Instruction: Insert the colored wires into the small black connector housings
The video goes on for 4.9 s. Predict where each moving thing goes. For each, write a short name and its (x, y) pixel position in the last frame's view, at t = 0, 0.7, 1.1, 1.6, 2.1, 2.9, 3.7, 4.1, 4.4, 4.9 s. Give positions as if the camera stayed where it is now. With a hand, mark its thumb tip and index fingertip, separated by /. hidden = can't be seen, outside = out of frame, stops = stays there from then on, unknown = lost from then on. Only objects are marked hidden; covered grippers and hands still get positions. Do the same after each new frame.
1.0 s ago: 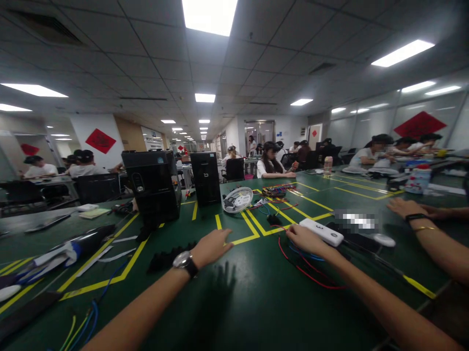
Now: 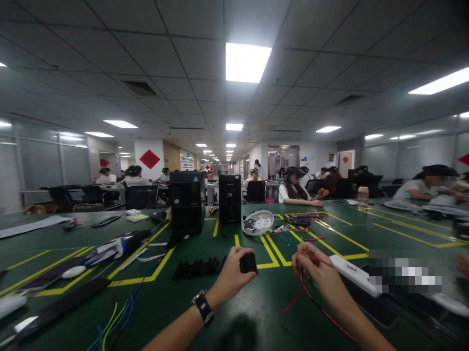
red wire: (302, 284) (222, 320) (223, 322) (230, 306) (246, 314) (246, 319) (241, 326) (241, 322) (242, 326) (241, 327)
black connector housing: (248, 263) (188, 275) (184, 274) (188, 275) (192, 280) (188, 286) (185, 288) stops
left hand: (256, 276)/(256, 253) (199, 281)/(191, 251) (198, 281)/(190, 248) (202, 284)/(197, 252) (199, 279)/(199, 258) (199, 282)/(202, 273) (197, 284)/(198, 278) (197, 284)/(198, 277) (198, 290)/(203, 281) (197, 288)/(202, 282)
right hand: (298, 253)/(300, 258) (202, 275)/(206, 279) (204, 261)/(207, 282) (207, 285)/(211, 303) (209, 290)/(209, 305) (205, 300)/(203, 316) (200, 305)/(196, 329) (201, 303)/(198, 325) (201, 305)/(197, 327) (198, 308)/(198, 327)

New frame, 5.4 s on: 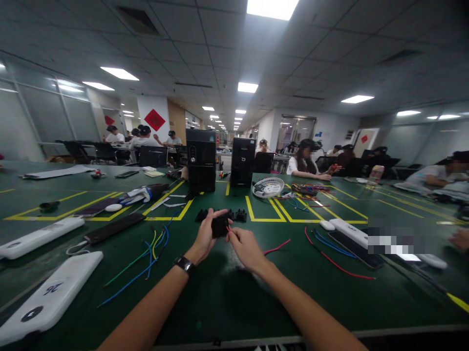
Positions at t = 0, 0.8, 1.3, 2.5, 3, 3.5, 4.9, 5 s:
red wire: (267, 253) (265, 250) (263, 251) (259, 251) (262, 252) (265, 245) (313, 238) (311, 229)
black connector housing: (219, 227) (226, 220) (227, 221) (223, 221) (225, 219) (220, 224) hidden hidden
row of black connector housings: (223, 214) (223, 214) (223, 214) (223, 214) (223, 214) (223, 214) (234, 216) (235, 216)
left hand: (216, 210)/(226, 209) (229, 209)/(232, 213) (228, 208)/(231, 213) (227, 209)/(231, 214) (225, 208)/(229, 212) (219, 209)/(226, 212) (218, 218)/(216, 207) (221, 217)/(218, 206)
right hand: (231, 233)/(226, 243) (235, 225)/(232, 238) (233, 227)/(232, 241) (232, 229)/(227, 242) (232, 229)/(228, 244) (230, 235)/(233, 221) (262, 202)/(259, 205) (266, 196)/(262, 202)

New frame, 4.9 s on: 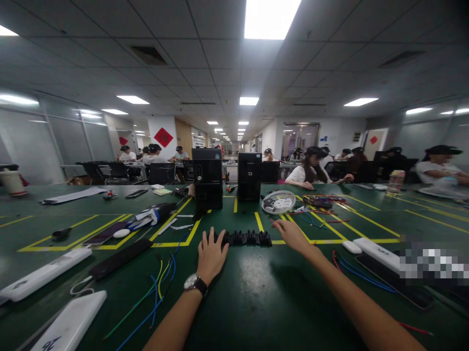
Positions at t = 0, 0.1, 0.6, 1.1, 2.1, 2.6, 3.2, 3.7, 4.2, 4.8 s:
red wire: (337, 265) (335, 256) (339, 290) (329, 285) (163, 285) (153, 291) stops
row of black connector housings: (244, 238) (246, 239) (281, 236) (305, 237) stops
black connector housing: hidden hidden hidden hidden hidden (273, 238) (251, 253) (237, 245) (242, 246) (242, 248)
blue wire: hidden hidden hidden hidden (352, 278) (357, 275) (347, 252) (250, 250) (252, 254) (253, 255)
left hand: (227, 244)/(224, 231) (230, 243)/(226, 230) (272, 240)/(266, 234) (309, 244)/(316, 243) (179, 263)/(176, 259) (278, 237)/(271, 231) (263, 259)/(251, 244) (241, 251)/(235, 234) (246, 251)/(242, 237) (246, 251)/(241, 237)
right hand: (274, 225)/(271, 227) (279, 220)/(275, 226) (341, 225)/(328, 240) (325, 224)/(324, 233) (342, 263)/(341, 264) (347, 259)/(346, 262) (334, 242)/(328, 236) (249, 248)/(249, 251) (250, 255)/(250, 254) (252, 256)/(252, 257)

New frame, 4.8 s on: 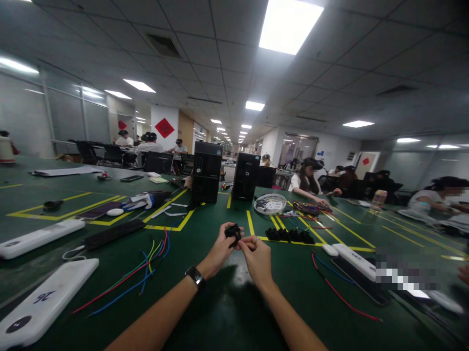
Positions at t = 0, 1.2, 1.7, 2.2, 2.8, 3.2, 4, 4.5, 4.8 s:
blue wire: (242, 241) (241, 242) (238, 245) (232, 245) (232, 247) (231, 249) (230, 251) (228, 250) (231, 246)
left hand: (237, 236)/(233, 225) (238, 237)/(236, 227) (236, 234)/(236, 228) (233, 231)/(228, 219) (233, 231)/(229, 217) (233, 234)/(232, 227) (233, 233)/(228, 216) (225, 224)/(233, 226) (226, 225)/(231, 225)
right hand: (241, 241)/(241, 243) (240, 243)/(239, 246) (238, 244)/(236, 245) (234, 247)/(229, 253) (233, 251)/(226, 257) (233, 253)/(226, 260) (231, 252)/(226, 263) (229, 253)/(225, 265) (232, 248)/(230, 262)

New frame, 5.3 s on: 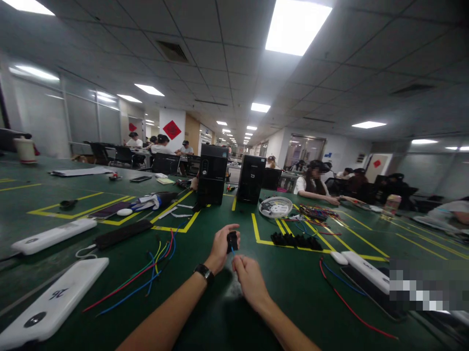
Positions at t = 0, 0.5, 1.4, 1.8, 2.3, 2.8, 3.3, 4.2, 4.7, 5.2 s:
black connector housing: (232, 241) (230, 241) (228, 242) (221, 239) (215, 231) (209, 232) (202, 233) stops
black connector housing: hidden hidden hidden hidden hidden hidden (280, 240) (280, 240) (276, 240) (237, 243)
blue wire: (233, 254) (229, 253) (224, 253) (225, 256) (235, 247) (241, 249) (199, 256) (156, 268) stops
blue wire: (344, 280) (344, 280) (344, 280) (344, 280) (344, 280) (344, 280) (344, 280) (342, 280) (336, 264) (272, 245)
left hand: (231, 229)/(237, 227) (231, 229)/(236, 224) (227, 231)/(229, 223) (220, 227)/(222, 222) (225, 222)/(224, 221) (232, 225)/(229, 225) (212, 232)/(206, 240) (279, 243)/(272, 234) (283, 249)/(277, 237) (244, 251)/(237, 235)
right hand: (236, 255)/(234, 271) (232, 257)/(232, 273) (229, 254)/(228, 269) (228, 258)/(227, 273) (237, 252)/(232, 265) (240, 252)/(232, 252) (262, 256)/(256, 256) (335, 260)/(331, 261) (326, 252)/(323, 252) (271, 244)/(270, 249)

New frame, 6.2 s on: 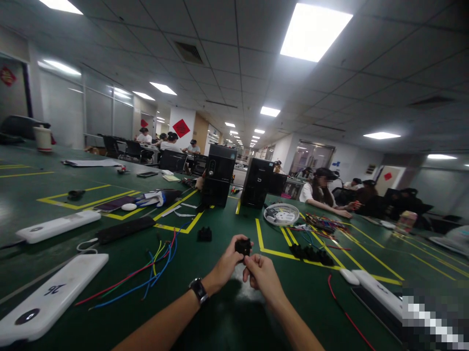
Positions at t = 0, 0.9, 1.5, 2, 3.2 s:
blue wire: (247, 258) (240, 263) (238, 265) (239, 264) (241, 262)
left hand: (243, 255)/(246, 239) (242, 246)/(242, 241) (235, 238)/(241, 246) stops
right hand: (245, 254)/(248, 265) (241, 264)/(236, 276) (238, 265)/(236, 279) (240, 263)/(238, 281) (241, 262)/(239, 279)

